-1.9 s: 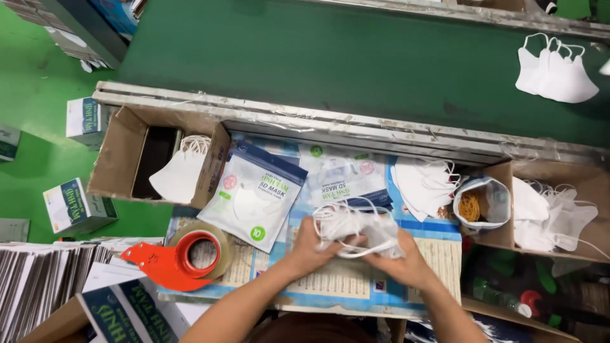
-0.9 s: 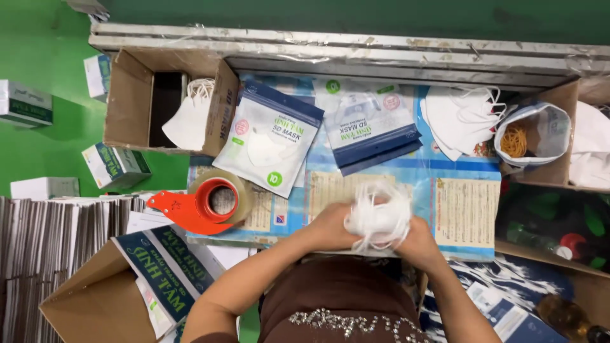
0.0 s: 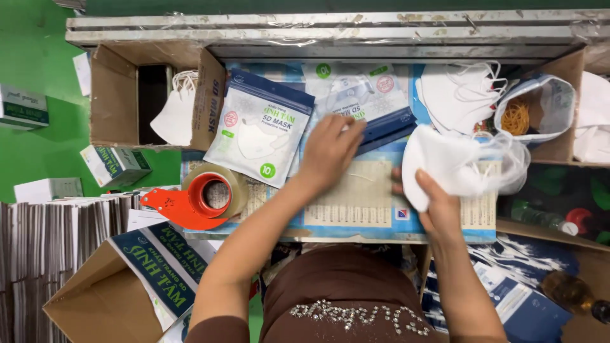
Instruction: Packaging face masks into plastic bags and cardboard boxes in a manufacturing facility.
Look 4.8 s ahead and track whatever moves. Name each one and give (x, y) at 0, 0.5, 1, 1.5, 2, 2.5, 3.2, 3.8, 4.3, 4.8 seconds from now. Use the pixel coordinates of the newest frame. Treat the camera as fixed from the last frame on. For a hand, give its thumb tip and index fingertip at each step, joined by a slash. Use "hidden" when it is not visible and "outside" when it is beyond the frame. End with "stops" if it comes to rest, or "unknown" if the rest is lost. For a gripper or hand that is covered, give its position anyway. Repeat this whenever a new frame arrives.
stack of white face masks: (453, 167) (427, 172) (435, 170) (448, 157) (435, 207) hidden hidden hidden hidden hidden
plastic mask pouch with blue top: (362, 107) (361, 108) (361, 117) (378, 111) (408, 175) (410, 213) (386, 231) (282, 141) (263, 128) (255, 119)
left hand: (360, 146)/(364, 133) (361, 143)/(362, 137) (371, 145)/(368, 142) (391, 164)/(398, 151) (422, 222)/(427, 203) (415, 209)/(412, 193) (395, 216)/(387, 212) (259, 97)/(252, 99) (234, 82)/(225, 64) (300, 122)/(287, 92)
right hand: (409, 179)/(404, 162) (400, 178)/(394, 169) (403, 174)/(404, 158) (411, 163)/(411, 146) (417, 213)/(423, 184) (430, 210)/(435, 195) (411, 235)/(414, 226) (346, 159)/(349, 134) (336, 139)/(348, 109) (353, 155)/(359, 132)

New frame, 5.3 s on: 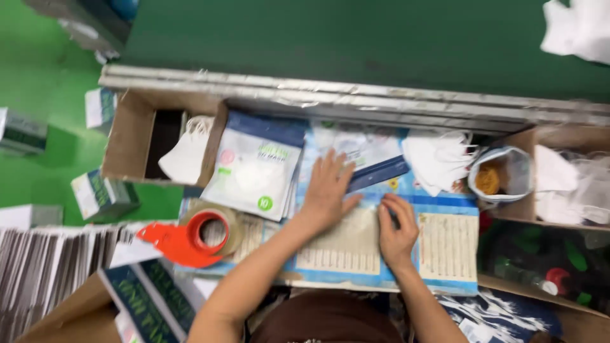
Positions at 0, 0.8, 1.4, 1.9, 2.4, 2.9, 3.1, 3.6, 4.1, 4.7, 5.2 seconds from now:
stack of white face masks: hidden (542, 2) (542, 2) (542, 2) (487, 8) (360, 172) (362, 213) (363, 270) (385, 248) (384, 262) (444, 203)
left hand: (356, 195)/(346, 160) (369, 201)/(356, 170) (366, 200)/(351, 170) (366, 198)/(354, 169) (366, 197)/(354, 176) (361, 202)/(351, 177) (358, 226)/(358, 208) (341, 274)/(365, 246) (359, 282)/(363, 256) (370, 282)/(381, 264) (367, 183)/(370, 173)
right hand: (383, 207)/(385, 200) (381, 208)/(389, 198) (375, 211)/(386, 198) (356, 119)/(385, 66) (465, 47)/(487, 22) (394, 204)/(394, 180) (377, 255)/(384, 205) (385, 270)/(391, 241) (379, 273)/(385, 245) (374, 265)/(378, 233) (405, 215)/(404, 204)

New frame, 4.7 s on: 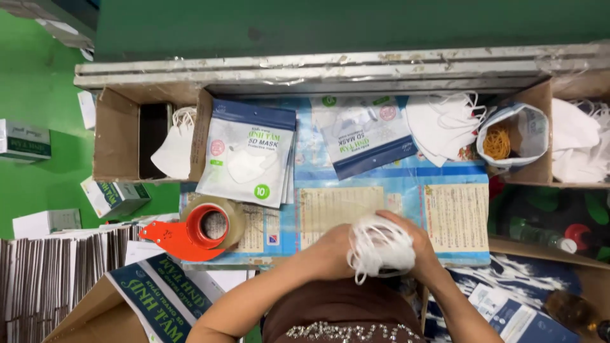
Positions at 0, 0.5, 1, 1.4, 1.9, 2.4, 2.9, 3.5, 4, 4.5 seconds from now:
stack of white face masks: (381, 248) (446, 179) (433, 193) (419, 184) (441, 210) (401, 242) hidden hidden hidden hidden
plastic mask pouch with blue top: (364, 135) (362, 129) (362, 130) (360, 137) (372, 153) (380, 209) (394, 259) (394, 270) (383, 259) (320, 234)
left hand: (374, 263)/(384, 244) (365, 161)/(368, 150) (370, 162)/(369, 160) (374, 180)/(371, 175) (393, 215)/(390, 207) (409, 255)/(403, 236) (404, 259)/(398, 238) (402, 269)/(387, 261) (391, 242)/(379, 242) (305, 210)/(286, 197)
right hand: (378, 244)/(381, 212) (408, 190)/(407, 179) (402, 199)/(410, 192) (391, 189)/(393, 173) (406, 211)/(408, 198) (403, 245)/(405, 216) (410, 253)/(412, 246) (415, 264)/(415, 240) (400, 263)/(403, 250) (392, 259)/(390, 250)

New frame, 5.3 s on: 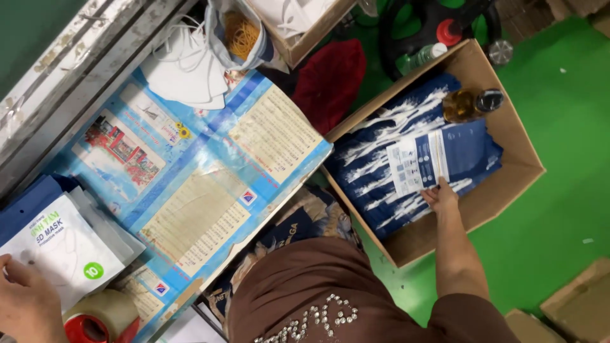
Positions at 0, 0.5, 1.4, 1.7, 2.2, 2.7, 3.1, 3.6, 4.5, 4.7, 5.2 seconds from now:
plastic mask pouch with blue top: (55, 243) (66, 250) stops
bundle of empty mask pouches: (438, 157) (439, 151) (447, 212) (345, 288) (188, 260) (196, 268) (210, 252) (166, 158) (130, 161) (140, 154) (142, 160)
left hand: (18, 274)/(15, 269) (66, 246)/(52, 242) (278, 256)/(276, 223) (285, 285)/(288, 279) (198, 245)/(187, 223) (205, 257)/(190, 230) (201, 242)/(195, 215) (147, 167)/(145, 158) (174, 186)/(106, 176) (177, 174)/(117, 160) (181, 190)/(148, 172)
right hand: (441, 177)/(436, 183) (445, 164)/(441, 167) (471, 186)/(469, 175) (373, 198)/(361, 192) (216, 231)/(199, 224) (224, 227)/(205, 222) (227, 34)/(231, 31) (206, 97)/(207, 87) (205, 171)/(196, 133) (207, 162)/(196, 125) (200, 160)/(183, 121)

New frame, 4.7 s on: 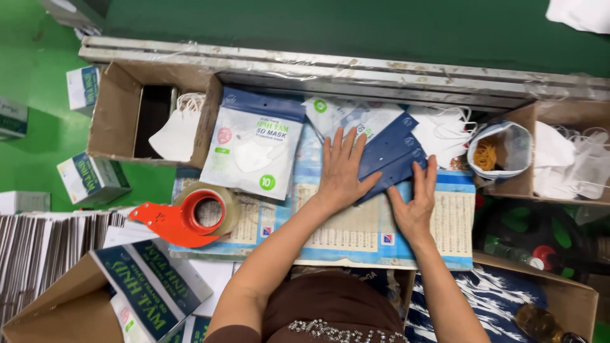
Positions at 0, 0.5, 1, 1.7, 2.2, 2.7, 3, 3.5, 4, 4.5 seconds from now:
stack of white face masks: hidden hidden outside outside outside outside (421, 91) (367, 232) (361, 246) (361, 258)
left hand: (377, 176)/(362, 136) (365, 186)/(364, 158) (365, 199)/(350, 156) (363, 194)/(349, 153) (366, 200)/(355, 160) (366, 204)/(356, 166) (362, 193)/(347, 150) (362, 242)/(368, 220) (356, 254)/(359, 234) (361, 264)/(368, 246)
right hand: (390, 186)/(415, 163) (389, 181)/(414, 154) (411, 197)/(424, 182) (419, 156)/(444, 134) (403, 44)/outside (491, 17)/outside (437, 129)/(439, 113) (375, 252)/(390, 208) (372, 259)/(377, 229) (367, 260)/(370, 232)

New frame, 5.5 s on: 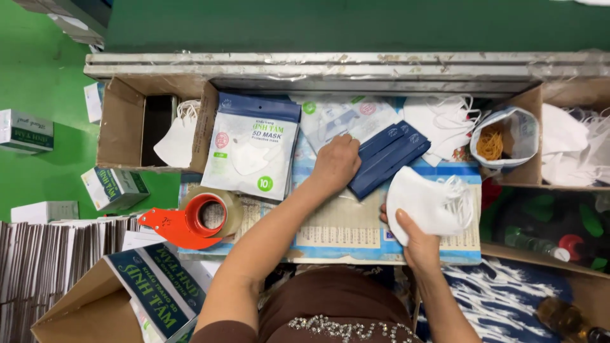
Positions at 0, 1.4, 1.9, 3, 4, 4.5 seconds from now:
stack of white face masks: (427, 203) (439, 202) (421, 245) hidden hidden hidden
plastic mask pouch with blue top: (355, 131) (366, 143) (370, 183) (407, 267) (339, 239) (268, 128)
left hand: (355, 156)/(353, 152) (378, 193)/(376, 190) (397, 220)/(396, 209) (408, 259)/(397, 253) (336, 235)/(334, 222) (253, 127)/(228, 120)
right hand: (398, 211)/(398, 195) (403, 206)/(413, 187) (403, 225)/(408, 200) (415, 256)/(419, 248) (377, 246)/(377, 240) (302, 120)/(306, 118)

